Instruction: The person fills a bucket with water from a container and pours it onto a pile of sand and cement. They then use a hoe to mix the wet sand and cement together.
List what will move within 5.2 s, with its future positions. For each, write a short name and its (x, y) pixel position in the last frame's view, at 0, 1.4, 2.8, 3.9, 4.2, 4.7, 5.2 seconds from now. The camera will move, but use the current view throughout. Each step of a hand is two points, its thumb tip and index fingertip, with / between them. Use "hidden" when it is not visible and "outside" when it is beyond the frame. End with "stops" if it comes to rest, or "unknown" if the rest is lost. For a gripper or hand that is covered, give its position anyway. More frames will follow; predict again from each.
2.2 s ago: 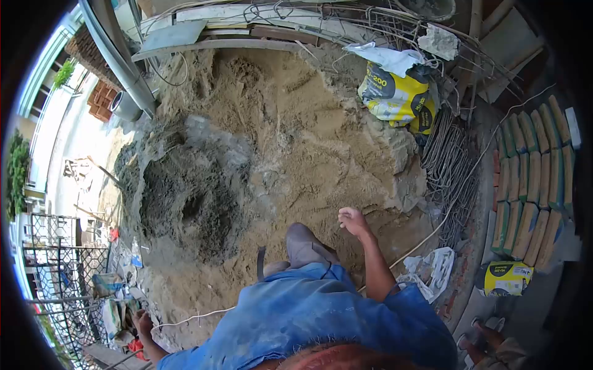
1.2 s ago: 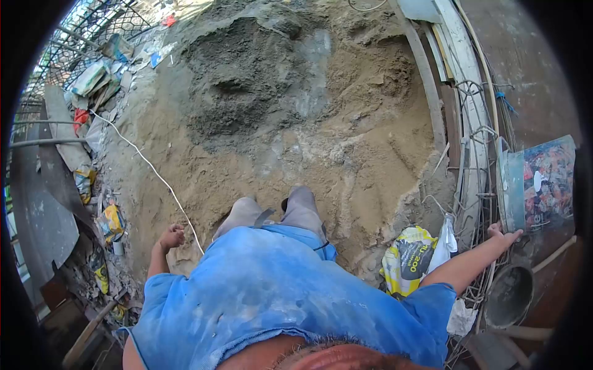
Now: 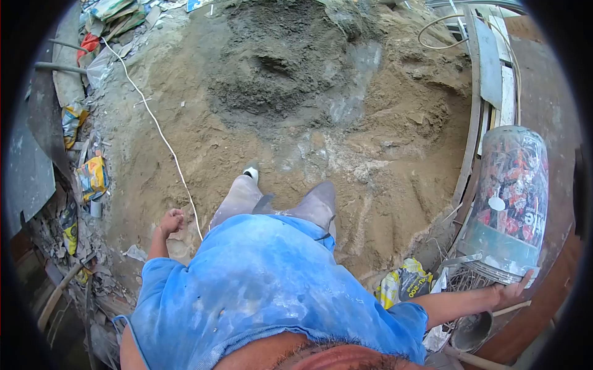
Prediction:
large patterned white paint bucket: (507, 203) (149, 74) (232, 25) (193, 52) (193, 47) (198, 45) (198, 45)
left hand: (182, 212)/(183, 210) (139, 81)/(145, 85) (169, 0)/outside outside outside outside outside
right hand: (527, 271)/(530, 268) (151, 70)/(148, 67) (214, 18)/(220, 21) (174, 41)/(171, 49) (182, 31)/(180, 40) (194, 3)/(195, 4) outside

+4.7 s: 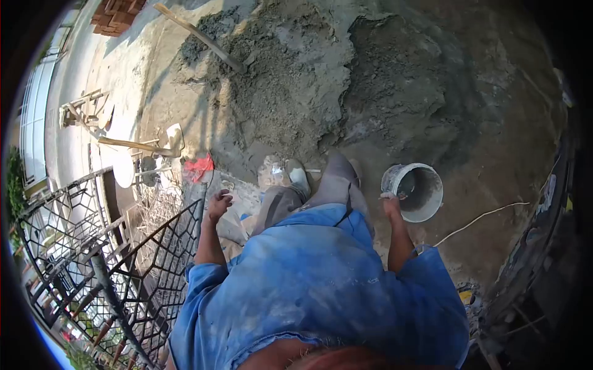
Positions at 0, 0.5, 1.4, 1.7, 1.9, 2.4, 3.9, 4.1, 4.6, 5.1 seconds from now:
left hand: (230, 195)/(229, 189) (178, 165)/(179, 161) (127, 123)/(130, 123) (106, 89)/(110, 89) (112, 85)/(115, 86) (111, 71)/(113, 72) outside outside outside outside
right hand: (378, 196)/(379, 195) (308, 148)/(306, 152) (159, 49)/(166, 48) (143, 40)/(147, 40) (141, 27)/(145, 26) outside outside outside outside outside

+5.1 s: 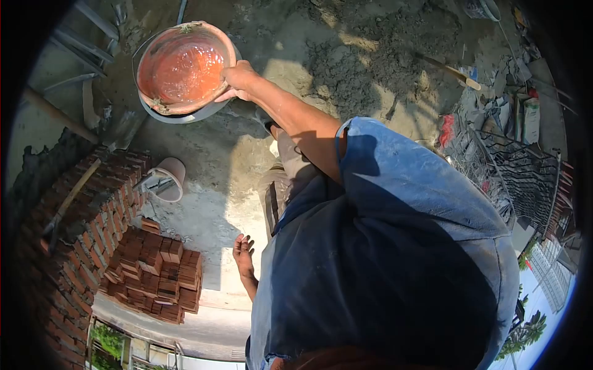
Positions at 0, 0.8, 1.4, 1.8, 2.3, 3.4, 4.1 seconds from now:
small orange-pink plastic bucket: (185, 69) (439, 160) (477, 164) (498, 138) (508, 44) hidden (491, 3)
wooden-handled hoe: (449, 71) (449, 71) (449, 71) (453, 67) (456, 65) (456, 61) (456, 59)
left hand: (244, 238)/(243, 233) (284, 185)/(277, 180) (477, 74)/(465, 66) (456, 61)/(454, 66) (466, 66)/(463, 69) (473, 65)/(466, 67) (473, 67)/(470, 68)
right hand: (222, 75)/(222, 71) (437, 185)/(433, 182) (476, 182)/(474, 178) (499, 153)/(496, 151) (515, 55)/(512, 54) unknown

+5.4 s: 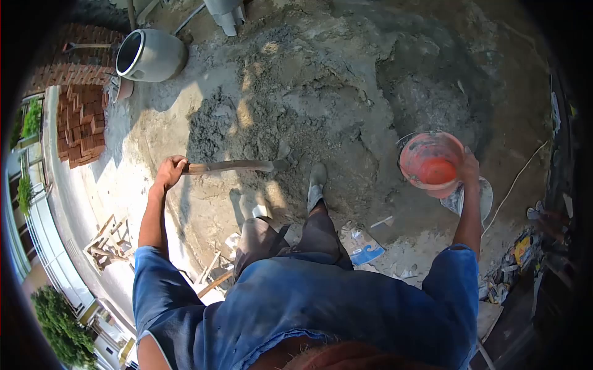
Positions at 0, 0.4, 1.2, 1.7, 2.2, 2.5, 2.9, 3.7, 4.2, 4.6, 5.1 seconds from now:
small orange-pink plastic bucket: (433, 164) (276, 134) (68, 112) (130, 52) (130, 52) hidden hidden hidden hidden hidden hidden
wooden-handled hoe: (232, 166) (205, 186) (196, 201) (219, 189) (225, 193) (228, 199) (235, 199) (335, 249) (325, 280) (368, 281) (411, 279)
left hand: (183, 157)/(184, 158) (174, 187)/(177, 185) (177, 213)/(177, 204) (189, 207)/(193, 202) (181, 220)/(185, 211) (184, 254)/(184, 244) (183, 251)/(180, 248) (316, 222)/(325, 205) (407, 180)/(411, 175) (463, 204)/(460, 202) (460, 195)/(450, 192)
right hand: (459, 157)/(464, 149) (296, 149)/(299, 146) (123, 142)/(130, 122) (280, 207)/(280, 207) (235, 176)/(230, 182) (213, 196)/(214, 200) (198, 206)/(197, 207) (384, 245)/(382, 248) (323, 282)/(321, 282) (330, 273)/(326, 273) (418, 280)/(415, 279)

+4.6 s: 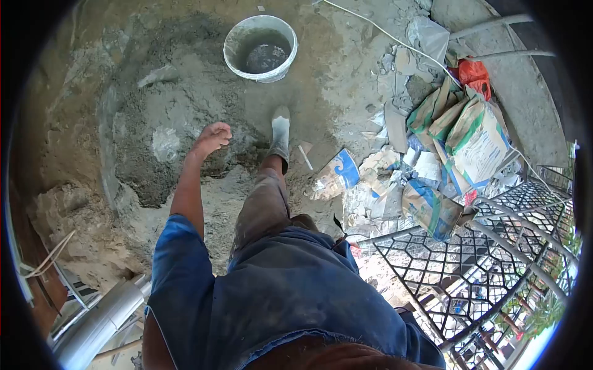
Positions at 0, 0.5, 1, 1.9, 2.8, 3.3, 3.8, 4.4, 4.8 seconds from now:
large patterned white paint bucket: (260, 49) (260, 49) (260, 68) (263, 129) (218, 92) (230, 93) (255, 95) (196, 92) (196, 92)
wooden-handled hoe: (351, 216) (362, 149) (382, 64) (397, 69) (333, 30) (295, 4) outside outside outside
left hand: (228, 130)/(229, 129) (252, 77)/(254, 87) (262, 96)/(262, 98) (276, 151)/(270, 159) (215, 110)/(202, 119) (282, 100)/(292, 109) (300, 118)/(309, 116) (293, 85)/(296, 87) (271, 72)/(283, 69)
right hand: (331, 259)/(332, 259) (360, 161)/(362, 156) (387, 75)/(385, 69) (413, 82)/(409, 76) (360, 28)/(351, 26) outside outside outside outside

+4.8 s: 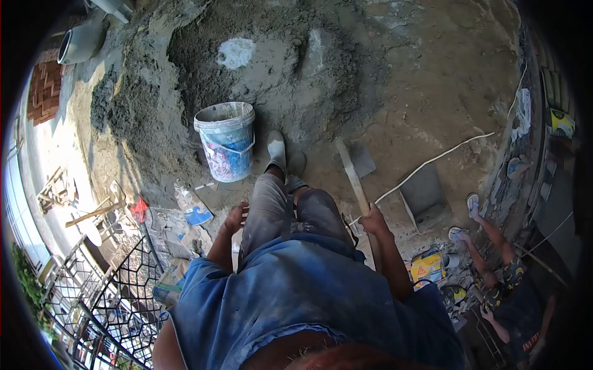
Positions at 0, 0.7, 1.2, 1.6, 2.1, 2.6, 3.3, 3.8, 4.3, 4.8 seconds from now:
large patterned white paint bucket: (225, 141) (225, 141) (226, 172) (213, 174) (221, 169) stops
wooden-handled hoe: (359, 194) (346, 189) (340, 181) (342, 171) (349, 153) (364, 92) (330, 77) (341, 95) (344, 113) (310, 102)
left hand: (243, 199)/(250, 204) (220, 192)/(207, 197) (246, 194)/(249, 187) (233, 196)/(237, 190) (260, 158)/(261, 156) (355, 136)/(350, 134) (332, 149)/(329, 149) (338, 187)/(335, 187) (345, 210)/(341, 210) (269, 140)/(268, 135)
right hand: (360, 217)/(366, 206) (349, 212)/(353, 201) (344, 201)/(348, 190) (345, 193)/(350, 179) (352, 184)/(356, 168) (373, 50)/(375, 55) (328, 56)/(330, 56) (339, 93)/(339, 88) (340, 120)/(342, 119) (320, 87)/(321, 88)

